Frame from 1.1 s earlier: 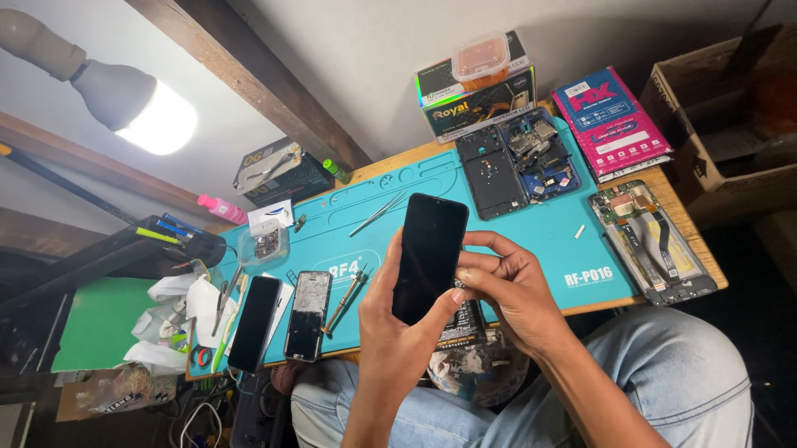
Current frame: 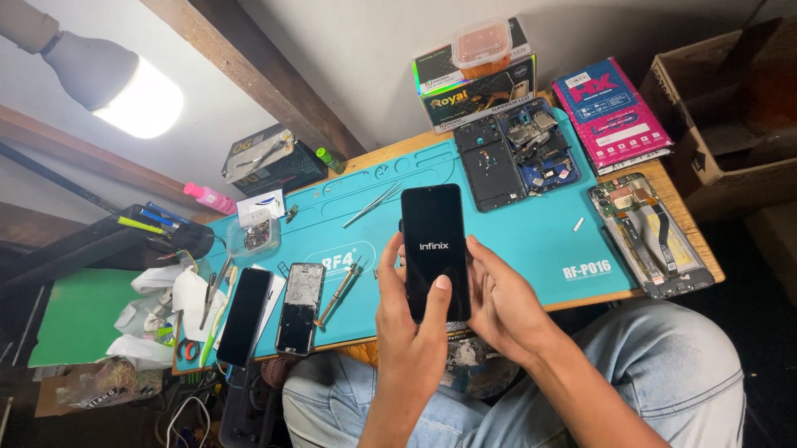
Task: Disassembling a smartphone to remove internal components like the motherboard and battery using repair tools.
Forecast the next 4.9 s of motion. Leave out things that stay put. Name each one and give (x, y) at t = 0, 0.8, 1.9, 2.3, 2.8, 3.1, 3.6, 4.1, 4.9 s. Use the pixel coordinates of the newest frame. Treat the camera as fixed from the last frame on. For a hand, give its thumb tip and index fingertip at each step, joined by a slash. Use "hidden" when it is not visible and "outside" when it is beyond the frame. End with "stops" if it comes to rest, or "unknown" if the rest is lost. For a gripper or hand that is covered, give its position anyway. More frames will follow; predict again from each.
black Infinix smartphone: (435, 254) (416, 312) (367, 329) (410, 276) (387, 300) (370, 317) (390, 324) (404, 309) (427, 318)
left hand: (441, 278)/(401, 236) (396, 326)/(377, 250) (376, 397)/(344, 293) (390, 400)/(396, 390) (406, 377)/(404, 364) (406, 377)/(403, 366) (407, 377)/(404, 365) (373, 389)/(400, 370) (399, 374)/(414, 351)
right hand: (468, 237)/(431, 228) (446, 284)/(429, 301) (399, 299)/(374, 311) (419, 270)/(401, 245) (395, 305)/(385, 270) (379, 338)/(368, 299) (410, 322)/(375, 291) (417, 296)/(390, 293) (459, 319)/(455, 303)

